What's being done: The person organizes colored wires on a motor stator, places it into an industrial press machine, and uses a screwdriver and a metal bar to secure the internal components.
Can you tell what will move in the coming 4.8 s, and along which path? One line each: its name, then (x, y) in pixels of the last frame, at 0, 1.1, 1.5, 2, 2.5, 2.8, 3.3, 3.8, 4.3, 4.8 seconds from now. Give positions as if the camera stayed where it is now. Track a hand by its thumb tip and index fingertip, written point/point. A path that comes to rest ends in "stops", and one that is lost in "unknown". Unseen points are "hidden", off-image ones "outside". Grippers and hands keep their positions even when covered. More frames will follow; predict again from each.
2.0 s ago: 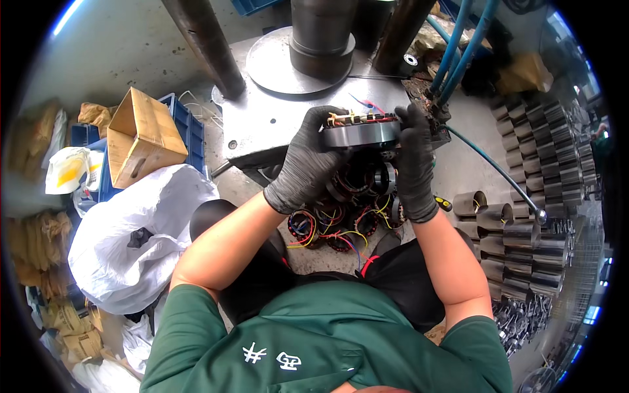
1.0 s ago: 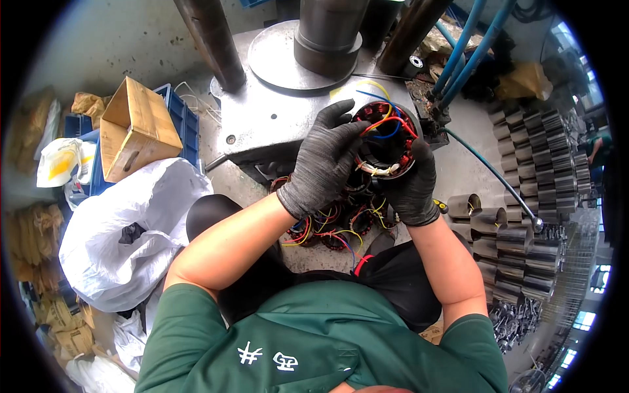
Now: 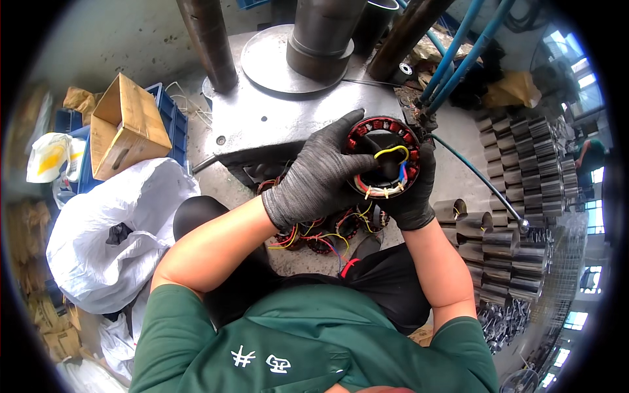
motor stator with colored wires: (382, 157) (327, 104) (303, 80) (325, 103) (348, 134) (349, 136) (339, 130) (343, 134) (350, 148) (359, 151)
thin metal rod: hidden hidden hidden (427, 136) (419, 181) (411, 185) (415, 175) (400, 175) (397, 167) (422, 176)
left hand: (363, 192)/(379, 157) (330, 143)/(316, 123) (307, 106)/(291, 90) (328, 142)/(318, 116) (346, 162)/(351, 143) (349, 165)/(350, 143) (342, 160)/(337, 138) (349, 167)/(339, 145) (346, 189)/(340, 157) (347, 188)/(362, 152)
right hand: (432, 143)/(375, 130) (414, 108)/(413, 109) (377, 84)/(371, 78) (433, 130)/(426, 117) (415, 178)/(408, 164) (400, 172)/(397, 163) (405, 167)/(407, 160) (392, 169)/(389, 160) (393, 157)/(392, 151) (403, 152)/(394, 141)

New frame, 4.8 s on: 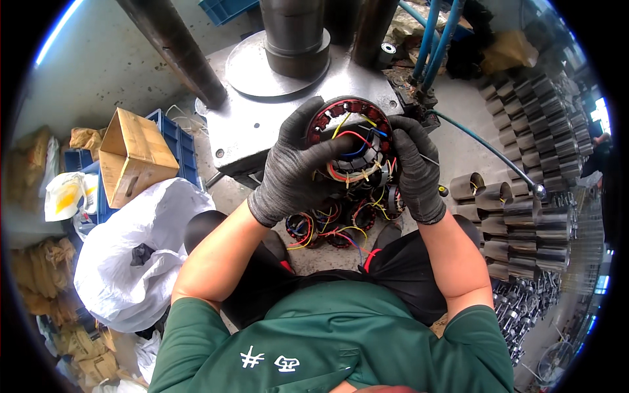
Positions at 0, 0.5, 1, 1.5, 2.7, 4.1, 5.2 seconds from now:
motor stator with colored wires: (350, 140) (354, 144) (354, 145) (350, 142) outside outside hidden
white woven sack with red print: (149, 354) (149, 354) (149, 354) (149, 354) hidden hidden (202, 389)
left hand: (345, 180)/(350, 141) (350, 179)/(324, 116) (351, 182)/(330, 117) (339, 158)/(318, 105) outside outside (208, 365)/(186, 371)
right hand: (396, 133)/(386, 123) (407, 133)/(391, 122) (386, 135)/(386, 127) (409, 134)/(387, 126) (380, 100)/(383, 90) (369, 99)/(363, 91) (429, 119)/(421, 109)

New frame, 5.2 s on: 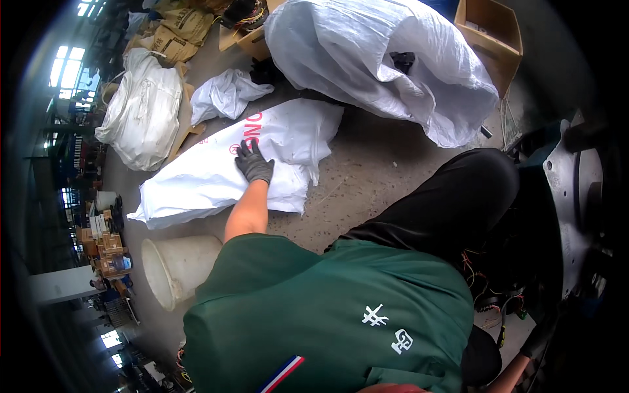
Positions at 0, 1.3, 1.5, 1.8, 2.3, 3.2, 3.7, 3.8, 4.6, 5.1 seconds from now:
white woven sack with red print: (241, 165) (256, 162) (278, 159) (288, 156) (270, 149) (278, 152) (288, 163) (290, 164) (306, 158) (306, 158)
metal cylinder sleeve: hidden hidden hidden hidden hidden hidden (366, 156) (376, 166) (421, 172) (417, 193)
gray checkered wrapping cloth: hidden hidden hidden hidden hidden hidden (368, 156) (378, 166) (414, 165) (425, 185)
left hand: (272, 161)/(252, 139) (224, 124)/(230, 126) (250, 107)/(260, 111) (320, 119)/(324, 104) (328, 138)/(323, 130) (334, 152)/(337, 142) (365, 143)/(362, 132) (372, 152)/(374, 138) (419, 157)/(421, 150) (433, 186)/(428, 175)
right hand: (545, 316)/(553, 306) (522, 311)/(522, 306) (528, 308)/(528, 303) (525, 317)/(526, 309) (521, 320)/(523, 313) (521, 328)/(521, 322) (521, 325)/(522, 319) (521, 323)/(522, 317) (548, 289)/(552, 273) (474, 157)/(470, 148)

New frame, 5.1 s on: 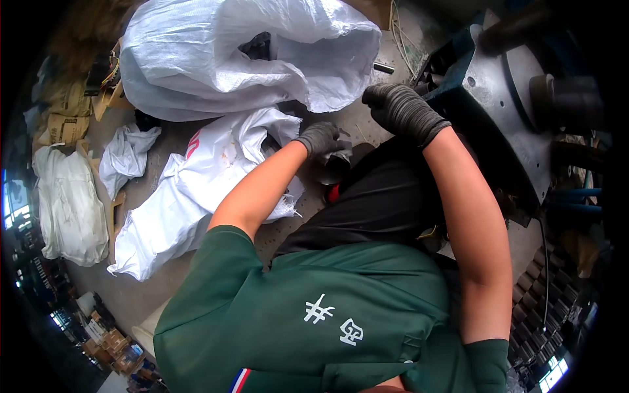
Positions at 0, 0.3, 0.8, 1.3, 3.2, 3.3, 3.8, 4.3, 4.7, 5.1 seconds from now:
metal cylinder sleeve: (334, 162) (308, 180) (354, 105) hidden (379, 107) (379, 107) (379, 107) (379, 107) hidden hidden
metal cylinder sleeve: hidden hidden hidden hidden (303, 171) (300, 173) (317, 144) (319, 125) (324, 104) hidden
gray checkered wrapping cloth: (337, 152) (308, 178) (344, 83) (390, 85) (386, 78) (384, 78) (381, 78) (371, 76) (385, 80) (382, 99)
gray wrapping cloth: hidden hidden hidden hidden (302, 169) (299, 170) (315, 144) (319, 121) (330, 90) (348, 84)
left hand: (346, 149)/(336, 140) (315, 167)/(322, 156) (341, 111)/(347, 100) (385, 95)/(374, 56) (294, 194)/(303, 179) (289, 203)/(305, 182) (308, 148)/(321, 133) (308, 121)/(311, 111) (320, 77)/(321, 71) (342, 86)/(347, 72)
right hand: (374, 107)/(366, 99) (371, 104)/(364, 95) (366, 85)/(378, 76) (384, 56)/(382, 48) (370, 54)/(371, 52) (368, 54)/(370, 55) (367, 60)/(380, 52) (361, 60)/(374, 50) (379, 49)/(371, 51) (367, 58)/(362, 35)

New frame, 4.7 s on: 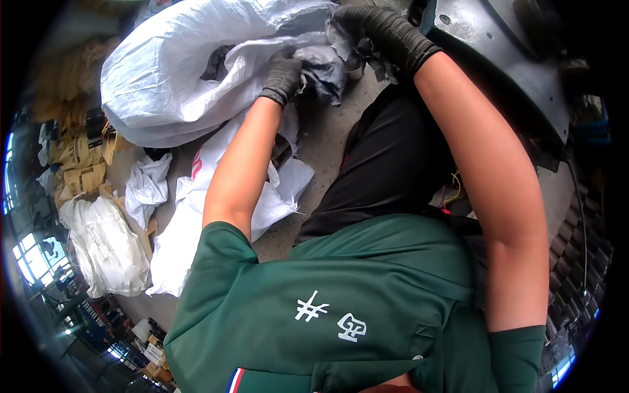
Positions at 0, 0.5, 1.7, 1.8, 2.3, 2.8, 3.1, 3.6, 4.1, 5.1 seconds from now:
metal cylinder sleeve: hidden hidden (324, 147) (322, 149) (321, 152) (327, 119) (338, 106) (355, 92) stops
gray checkered wrapping cloth: (362, 47) (361, 67) (361, 57) (360, 58) (360, 58) (357, 57) (358, 59) (358, 57) (370, 67) (366, 67)
gray wrapping cloth: hidden hidden (312, 137) (322, 145) (325, 153) (327, 125) (329, 117) (326, 50) hidden hidden
left hand: (306, 60)/(307, 54) (326, 64)/(328, 49) (308, 158)/(320, 152) (315, 159)/(328, 152) (331, 169)/(335, 154) (328, 139)/(335, 126) (328, 138)/(338, 128) (322, 42)/(319, 32) (305, 131)/(305, 125) (257, 167)/(250, 152)
right hand: (342, 17)/(340, 22) (330, 30)/(322, 9) (341, 20)/(336, 6) (342, 23)/(335, 9) (342, 29)/(337, 11) (339, 29)/(333, 10) (340, 27)/(339, 2) (337, 20)/outside (349, 37)/outside (333, 25)/(330, 3)

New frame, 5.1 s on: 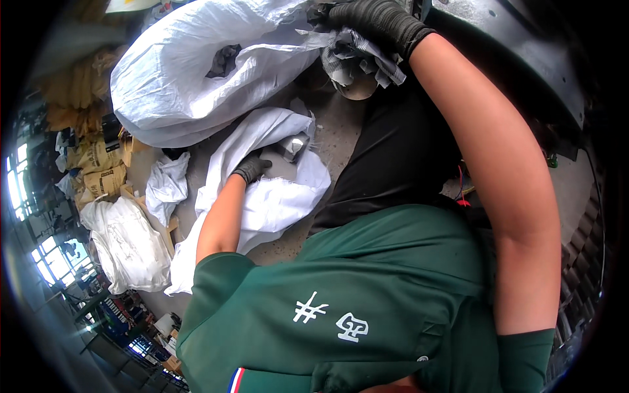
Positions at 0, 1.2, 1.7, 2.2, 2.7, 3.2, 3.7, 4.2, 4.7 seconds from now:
white woven sack with red print: (246, 192) (240, 200) (240, 200) (240, 200) (240, 200) (240, 200) (246, 199) (244, 207) (246, 207)
metal cylinder sleeve: (279, 164) (331, 142) (335, 131) (339, 115) (331, 112) (320, 107) stops
metal cylinder sleeve: hidden hidden hidden hidden hidden hidden (286, 155) (297, 175) (308, 179)
gray checkered wrapping cloth: (361, 56) (363, 57) (352, 57) (356, 55) (355, 50) (352, 58) (346, 50) (342, 55) (347, 56)
gray wrapping cloth: (293, 146) (310, 118) (311, 124) (319, 103) (312, 78) hidden hidden hidden hidden
left hand: (271, 166)/(264, 152) (302, 120)/(298, 112) (296, 136)/(298, 136) (337, 131)/(332, 108) (296, 65)/(295, 57) (324, 111)/(321, 97) (281, 160)/(280, 159) (319, 176)/(314, 173) (308, 189)/(302, 180)
right hand: (320, 18)/outside (323, 21)/(319, 4) (311, 24)/outside (320, 27)/outside (313, 15)/(304, 11) (329, 23)/(320, 5) (320, 14)/outside (312, 18)/(307, 3) (318, 20)/(314, 5)

